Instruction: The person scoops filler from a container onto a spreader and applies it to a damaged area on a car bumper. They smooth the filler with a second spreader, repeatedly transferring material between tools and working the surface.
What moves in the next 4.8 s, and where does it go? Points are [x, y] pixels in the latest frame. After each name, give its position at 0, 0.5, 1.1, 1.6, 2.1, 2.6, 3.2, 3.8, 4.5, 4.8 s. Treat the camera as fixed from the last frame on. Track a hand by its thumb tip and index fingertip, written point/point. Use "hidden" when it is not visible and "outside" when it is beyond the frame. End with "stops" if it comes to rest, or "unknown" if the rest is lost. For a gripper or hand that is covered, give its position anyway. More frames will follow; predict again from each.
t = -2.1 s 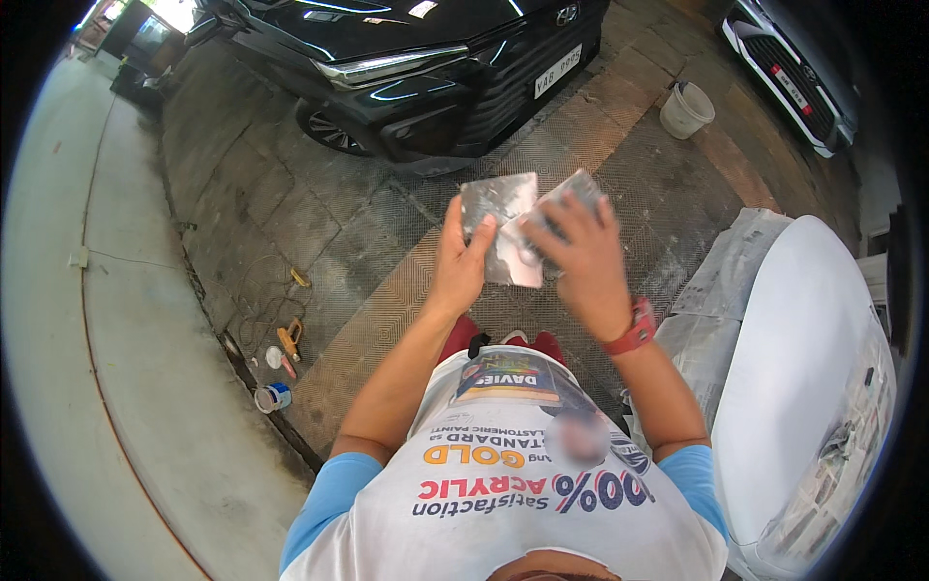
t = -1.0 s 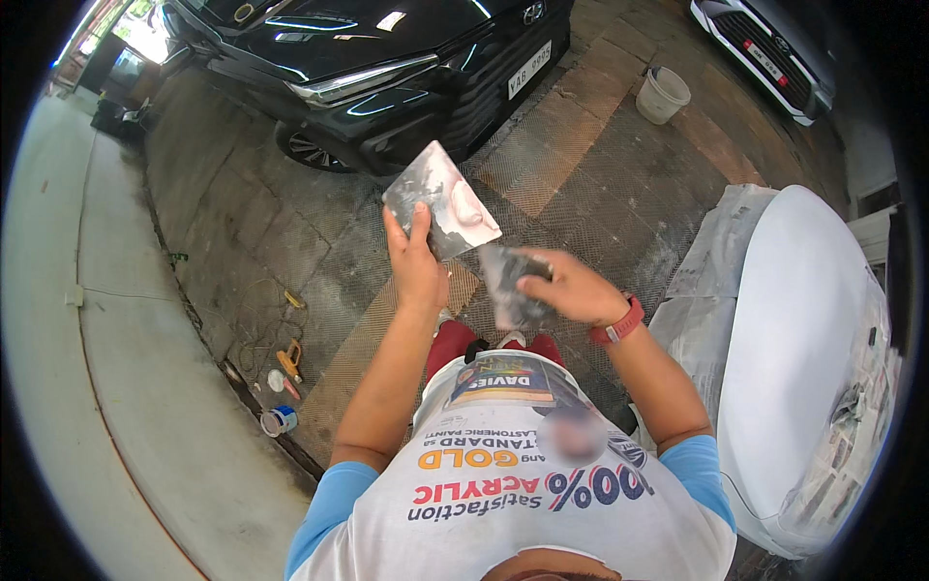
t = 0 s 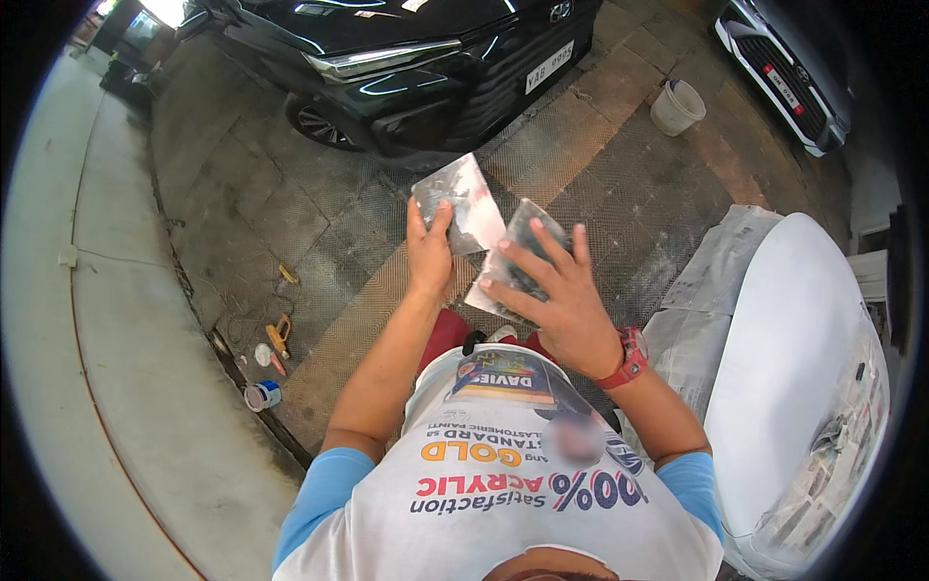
metal filler spreader: [460, 203] [484, 212] [502, 224] [487, 210] [475, 205] [497, 230] [436, 219] [427, 256] [287, 261] [302, 296]
metal filler spreader: [518, 261] [562, 227] [559, 219] [531, 238] [538, 247] [570, 275] [507, 270] [488, 211] [319, 292] [303, 253]
left hand: [446, 199]/[438, 184] [471, 208]/[462, 189] [494, 210]/[490, 191] [474, 201]/[473, 183] [456, 201]/[446, 182] [480, 218]/[487, 191] [421, 217]/[414, 204] [410, 244]/[423, 229] [271, 265]/[275, 250] [282, 290]/[288, 267]
right hand: [536, 300]/[495, 286] [572, 253]/[534, 228] [558, 257]/[523, 222] [541, 278]/[518, 237] [548, 252]/[535, 215] [575, 263]/[574, 239] [526, 304]/[483, 289] [490, 216]/[482, 191] [338, 315]/[311, 285] [321, 280]/[289, 259]

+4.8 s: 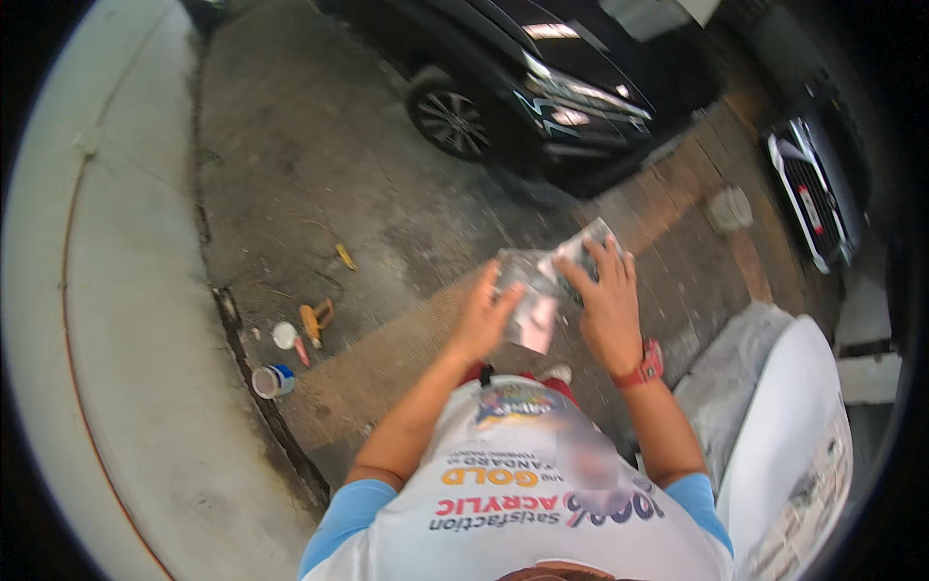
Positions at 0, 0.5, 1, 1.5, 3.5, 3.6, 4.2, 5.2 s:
metal filler spreader: [527, 298] [466, 252] [462, 232] [516, 278] [531, 214] [532, 217] [512, 218] [502, 225]
metal filler spreader: [584, 259] [497, 308] [540, 258] [580, 293] [573, 217] [575, 221] [536, 259] [524, 244]
left hand: [516, 285]/[498, 259] [452, 250]/[449, 237] [443, 233]/[434, 220] [500, 265]/[506, 243] [519, 200]/[512, 199] [524, 203]/[515, 202] [512, 211]/[503, 210] [499, 223]/[498, 219]
right hand: [590, 292]/[563, 258] [524, 331]/[486, 307] [548, 282]/[535, 241] [584, 279]/[575, 254] [565, 247]/[555, 215] [572, 249]/[563, 218] [542, 256]/[537, 253] [523, 256]/[515, 243]

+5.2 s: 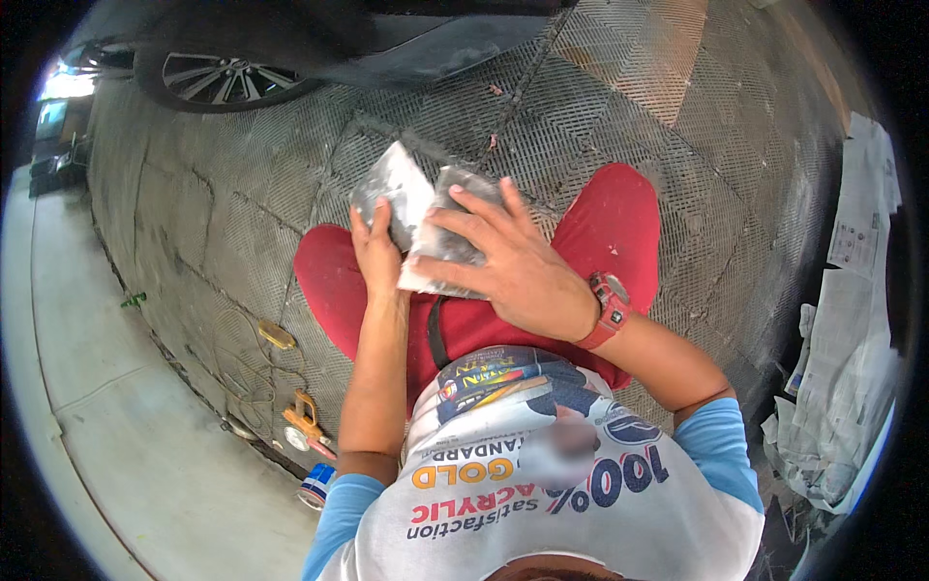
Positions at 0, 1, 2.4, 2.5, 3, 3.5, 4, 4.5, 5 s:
metal filler spreader: [393, 193] [285, 182] [285, 156] [286, 154] [298, 154] [387, 175] [382, 138] [322, 157] [331, 168]
metal filler spreader: [454, 235] [288, 152] [283, 136] [286, 133] [308, 126] [452, 129] [444, 147] [521, 96] [492, 72]
left hand: [381, 197]/[378, 185] [258, 196]/[273, 178] [260, 170]/[272, 157] [263, 167]/[275, 154] [278, 158]/[294, 144] [357, 160]/[379, 151] [366, 136]/[365, 121] [301, 158]/[302, 150] [308, 165]/[310, 157]
right hand: [472, 269]/[427, 257] [500, 52]/[540, 40] [428, 123]/[393, 89] [404, 124]/[371, 91] [502, 47]/[553, 31] [438, 125]/[438, 107] [458, 180]/[405, 163] [511, 101]/[517, 67] [507, 96]/[469, 63]

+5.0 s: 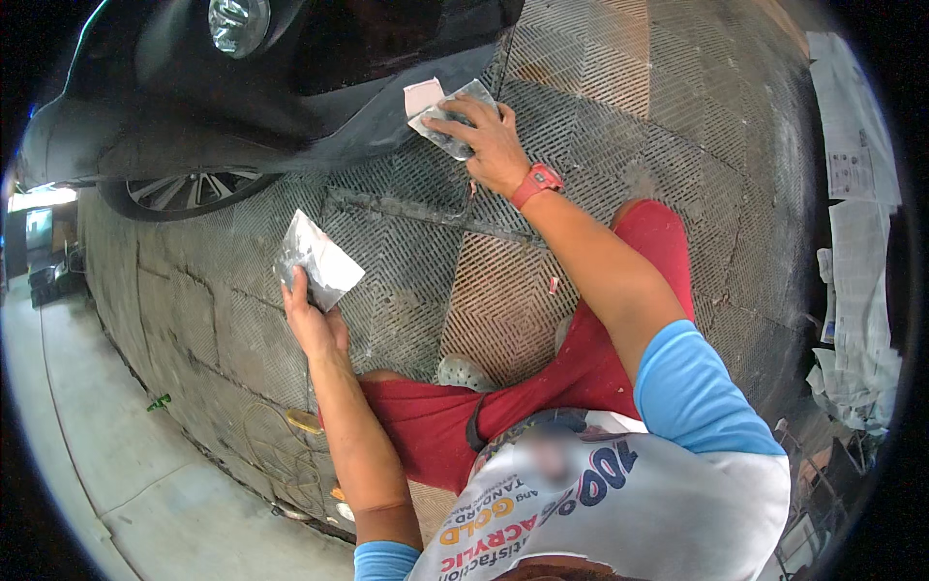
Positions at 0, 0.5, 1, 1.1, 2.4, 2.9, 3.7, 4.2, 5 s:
metal filler spreader: [318, 261] [316, 264] [313, 279] [312, 278] [327, 274] [338, 261] [347, 260] [340, 267] [344, 295]
metal filler spreader: [456, 121] [455, 113] [459, 86] [463, 94] [468, 77] [494, 96] [487, 87] [471, 100] [468, 262]
left hand: [294, 266]/[294, 253] [292, 267]/[293, 254] [287, 282]/[287, 268] [287, 282]/[287, 268] [301, 278]/[300, 265] [313, 264]/[313, 254] [323, 263]/[321, 249] [318, 269]/[314, 255] [321, 304]/[306, 293]
right hand: [477, 141]/[429, 117] [478, 133]/[434, 110] [473, 114]/[434, 82] [474, 121]/[434, 89] [480, 104]/[446, 71] [501, 120]/[479, 88] [505, 106]/[482, 75] [487, 125]/[466, 91] [485, 293]/[436, 306]

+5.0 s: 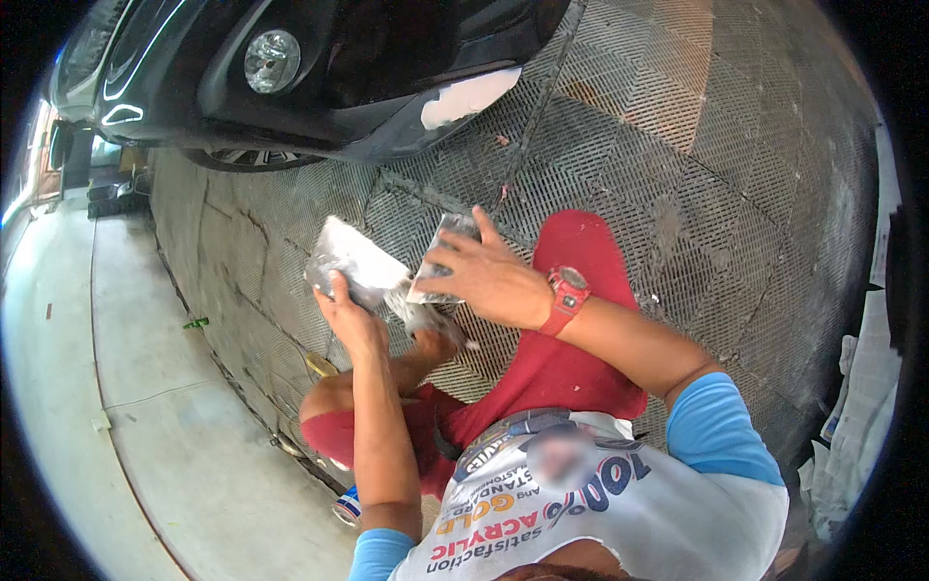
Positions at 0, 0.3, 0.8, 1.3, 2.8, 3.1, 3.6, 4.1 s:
metal filler spreader: [356, 266] [393, 218] [371, 197] [423, 290] stops
metal filler spreader: [446, 260] [431, 230] [446, 229] [476, 138] [473, 104] [467, 130] [482, 117] [469, 114]
left hand: [334, 269]/[328, 258] [378, 225]/[378, 208] [353, 207]/[348, 194] [417, 280]/[413, 253] [415, 292]/[407, 268] stops
right hand: [455, 288]/[411, 289] [456, 265]/[412, 241] [471, 257]/[412, 247] [490, 164]/[460, 124] [489, 128]/[447, 94] [479, 154]/[439, 123] [490, 143]/[458, 106] [477, 140]/[440, 104]

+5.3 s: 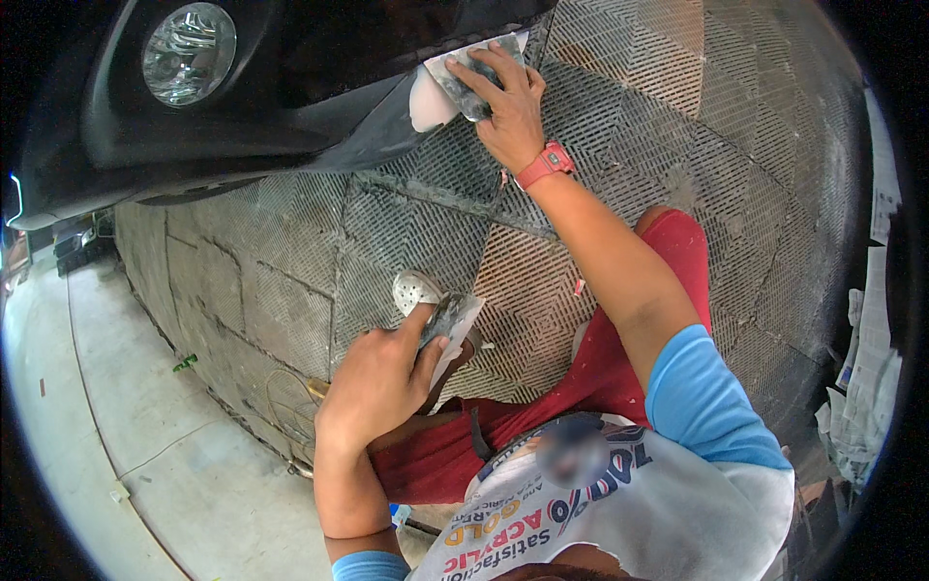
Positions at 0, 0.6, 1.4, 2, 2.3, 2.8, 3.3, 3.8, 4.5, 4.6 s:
metal filler spreader: [450, 331] [450, 328] [452, 331] [456, 330] [448, 330] [448, 327] [450, 329] [450, 328] [448, 323] [445, 313]
metal filler spreader: [475, 76] [477, 122] [470, 96] [514, 86] [506, 62] [496, 117] [500, 62] [490, 116] [511, 91] [505, 92]
left hand: [447, 345]/[427, 314] [445, 347]/[428, 318] [447, 350]/[431, 320] [448, 349]/[433, 321] [442, 350]/[425, 327] [442, 347]/[427, 326] [443, 349]/[428, 328] [444, 348]/[430, 326] [444, 339]/[423, 308] [436, 326]/[414, 294]
right hand: [489, 107]/[447, 69] [480, 150]/[449, 121] [482, 120]/[442, 88] [518, 113]/[493, 74] [518, 90]/[489, 52] [505, 144]/[477, 111] [507, 87]/[482, 52] [489, 143]/[468, 115] [522, 104]/[508, 76] [519, 111]/[506, 82]

